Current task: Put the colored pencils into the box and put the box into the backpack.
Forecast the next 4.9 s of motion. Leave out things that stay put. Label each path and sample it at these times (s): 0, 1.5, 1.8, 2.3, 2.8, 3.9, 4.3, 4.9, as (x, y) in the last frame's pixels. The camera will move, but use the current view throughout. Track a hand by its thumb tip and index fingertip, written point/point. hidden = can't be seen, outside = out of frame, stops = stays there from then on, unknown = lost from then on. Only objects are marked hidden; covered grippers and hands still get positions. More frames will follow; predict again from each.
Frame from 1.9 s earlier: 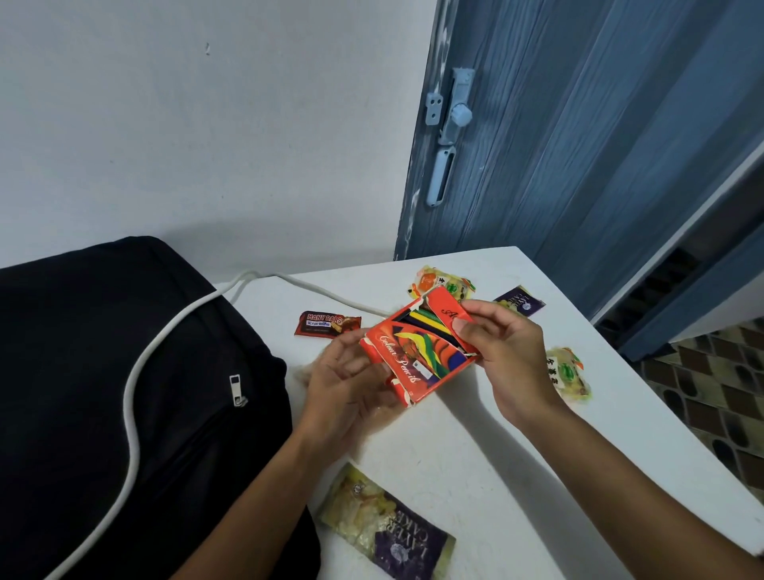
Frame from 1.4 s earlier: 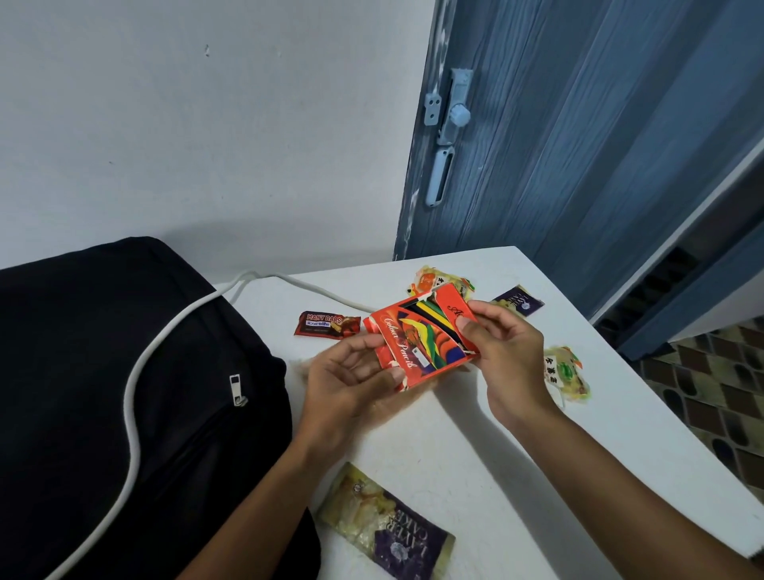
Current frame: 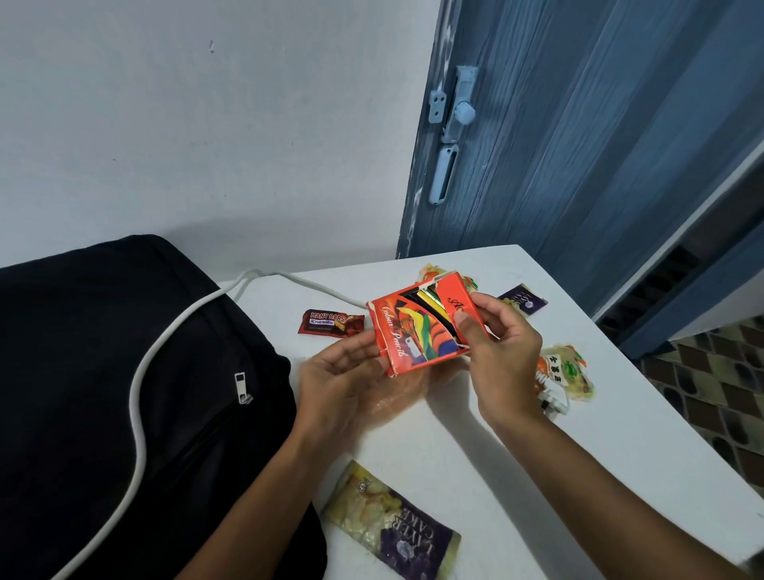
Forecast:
red colored pencil box: (426, 324) (415, 350) (410, 357) (414, 370) (431, 347) (433, 335) (429, 341) (446, 362)
left hand: (388, 368)/(387, 339) (367, 332)/(377, 351) (373, 342)/(387, 343) (385, 371)/(397, 348) (378, 370)/(385, 356) (386, 366)/(383, 348) (386, 361)/(387, 359) (393, 375)/(400, 363)
right hand: (461, 309)/(468, 294) (449, 338)/(449, 324) (442, 348)/(435, 336) (449, 354)/(443, 341) (465, 334)/(468, 320) (468, 326)/(470, 310) (462, 335)/(468, 324) (466, 359)/(471, 318)

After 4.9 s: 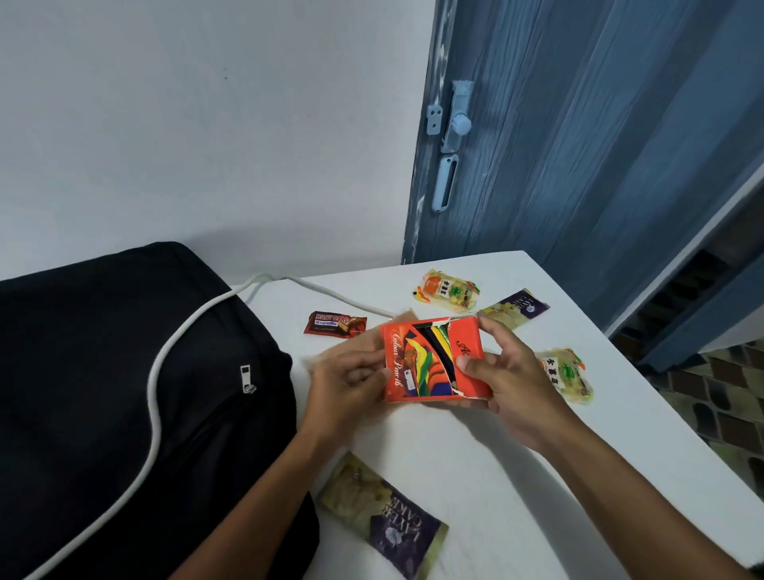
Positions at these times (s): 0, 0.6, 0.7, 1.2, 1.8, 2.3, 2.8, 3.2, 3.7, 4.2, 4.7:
red colored pencil box: (436, 360) (329, 433) (302, 458) (248, 504) (125, 501) (90, 373) (114, 345) (151, 338) hidden hidden hidden
black backpack: (149, 413) (110, 453) (112, 455) (118, 452) (119, 445) (99, 423) (90, 420) (91, 430) (80, 448) (86, 456) (81, 487)
left hand: (385, 373)/(392, 361) outside/(186, 566) outside (81, 525)/(69, 543) outside outside outside outside outside outside (54, 426)/(77, 404)
right hand: (455, 357)/(460, 317) (365, 431)/(364, 386) (339, 456)/(341, 402) (297, 499)/(294, 438) (166, 515)/(164, 473) (77, 394)/(127, 362) (99, 348)/(129, 351) (46, 381)/(71, 344) (126, 376)/(142, 355) (48, 414)/(74, 392) (88, 368)/(65, 349)

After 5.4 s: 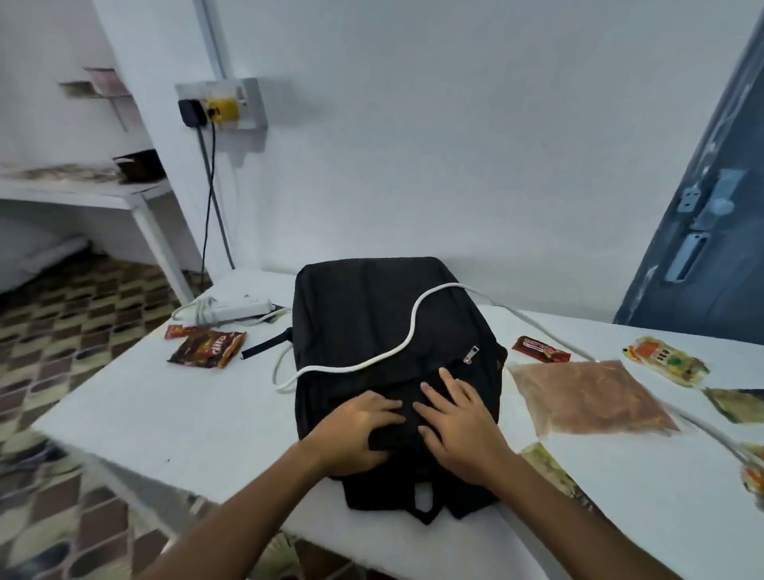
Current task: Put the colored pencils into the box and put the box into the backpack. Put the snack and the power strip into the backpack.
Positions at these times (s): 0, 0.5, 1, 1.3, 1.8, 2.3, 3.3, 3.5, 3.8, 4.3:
black backpack: (396, 371) (394, 373) (389, 376) (386, 373) (394, 377) (392, 383) (392, 370) (395, 370) (396, 374) (400, 389)
purple layer cake packet: (559, 478) (559, 478) (559, 478) (559, 478) (578, 480) (366, 336) hidden hidden hidden hidden
clear bag of pinkish snack: (590, 398) (590, 398) (590, 398) (590, 398) (590, 398) (590, 398) (590, 398) (575, 394) (565, 371) (428, 276)
left hand: (392, 452)/(401, 418) (405, 457)/(399, 417) (357, 367)/(351, 351) (374, 373)/(363, 340) (355, 354)/(375, 342) (349, 296)/(382, 279) (407, 319)/(441, 309) (405, 321)/(442, 310) (393, 322)/(435, 305) (375, 328)/(381, 314)
right hand: (424, 427)/(423, 412) (421, 434)/(418, 413) (423, 425)/(417, 417) (504, 401)/(508, 401) (549, 481)/(532, 454) (378, 352)/(383, 356) (539, 352)/(514, 339) (578, 450)/(539, 365) (569, 376)/(552, 367) (456, 296)/(441, 273)

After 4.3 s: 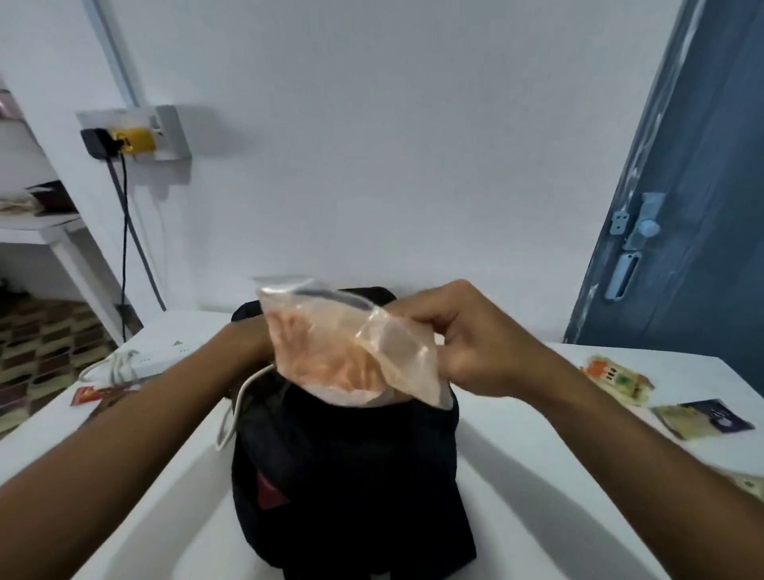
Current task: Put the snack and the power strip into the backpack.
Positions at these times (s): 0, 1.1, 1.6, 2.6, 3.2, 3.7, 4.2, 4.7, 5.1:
black backpack: (349, 448) (337, 435) (332, 421) (341, 425) (338, 428) (335, 425) (337, 421) (371, 383) (371, 383)
clear bag of pinkish snack: (352, 347) (300, 383) (313, 391) (328, 380) (328, 380) (328, 380) (322, 391) (336, 394) (350, 397)
small red snack bar: (494, 380) (494, 380) (494, 380) hidden (380, 309) hidden hidden hidden hidden
left hand: (317, 380)/(325, 362) (284, 330)/(350, 307) (288, 332)/(351, 311) (313, 337)/(359, 320) (307, 335)/(359, 322) (300, 322)/(352, 305) (338, 338)/(360, 333) (465, 366)/(481, 364) (559, 423)/(574, 422)
right hand: (392, 359)/(368, 340) (331, 361)/(324, 362) (307, 391)/(320, 380) (515, 426)/(506, 408) (389, 305)/(372, 290) (345, 346)/(347, 358) (348, 367)/(331, 369) (611, 396)/(610, 388) (759, 488)/(729, 471)

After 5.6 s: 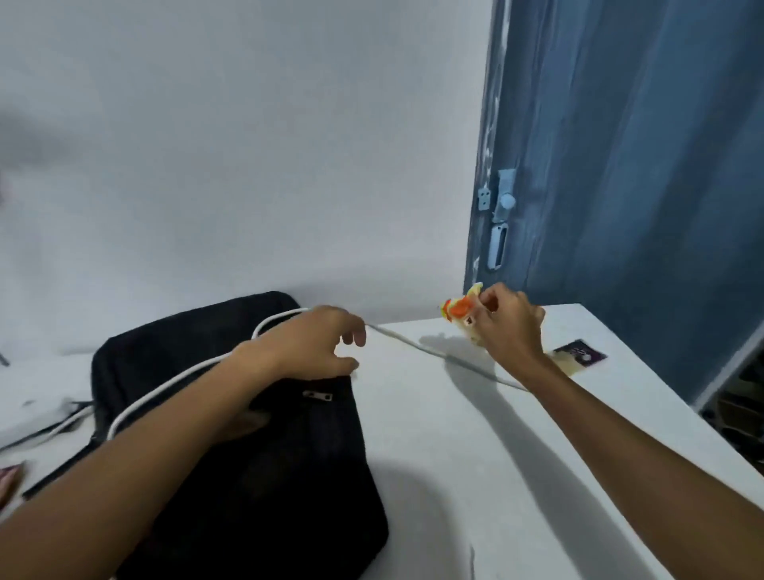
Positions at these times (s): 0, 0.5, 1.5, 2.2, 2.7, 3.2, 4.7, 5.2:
black backpack: (239, 442) (230, 473) (218, 460) (227, 441) (237, 456) (233, 464) (239, 441) (240, 446)
purple layer cake packet: (574, 356) (574, 356) (574, 356) (553, 350) (327, 313) (227, 405) hidden hidden
yellow and orange snack packet: (466, 311) (236, 425) hidden hidden hidden hidden hidden hidden
yellow and orange snack packet: (472, 336) (472, 336) (472, 336) (472, 336) (472, 336) (472, 336) (458, 325) (433, 324)
left hand: (357, 363)/(363, 347) (183, 382)/(179, 375) (248, 360)/(251, 354) (279, 370)/(286, 366) (273, 378)/(278, 372) (258, 355)/(261, 351) (274, 369)/(279, 374) (275, 370)/(281, 372)
right hand: (477, 303)/(481, 307) (239, 403)/(245, 391) (268, 389)/(248, 391) (519, 363)/(512, 353) (369, 337)/(342, 318) (253, 428)/(253, 429) (424, 338)/(424, 323) (434, 326)/(440, 327)

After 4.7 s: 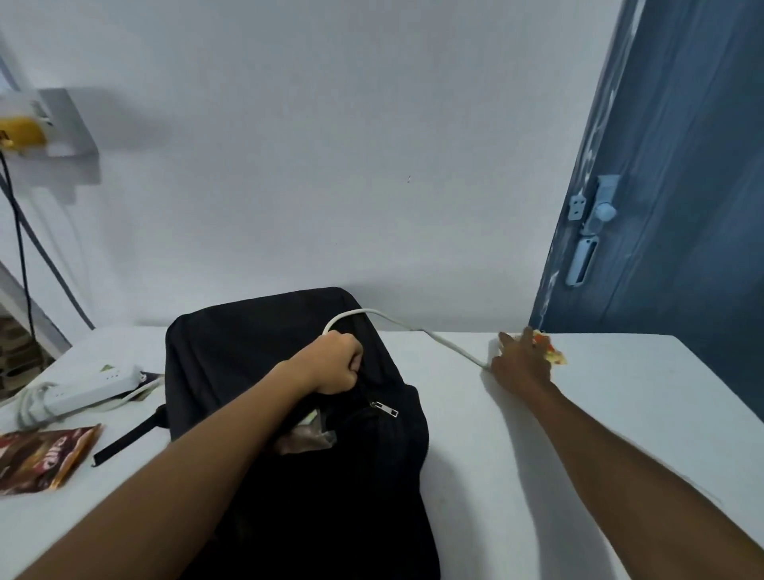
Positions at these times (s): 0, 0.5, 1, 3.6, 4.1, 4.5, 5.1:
black backpack: (304, 437) (305, 441) (303, 448) (280, 480) (290, 492) (301, 461) (282, 451)
yellow and orange snack packet: (541, 348) (510, 342) (317, 361) hidden hidden hidden hidden
brown chocolate snack packet: (43, 458) (43, 458) (43, 458) (43, 458) (43, 458) (80, 441) (68, 452)
left hand: (345, 369)/(349, 375) (345, 370)/(351, 373) (340, 363)/(342, 360) (247, 357)/(244, 360) (235, 355)/(239, 361) (61, 459)/(61, 468) (39, 465)/(32, 463)
right hand: (500, 357)/(501, 340) (513, 346)/(519, 347) (362, 365)/(350, 349) (245, 414)/(249, 400) (261, 395)/(229, 375) (231, 395)/(225, 391) (222, 402)/(209, 403)

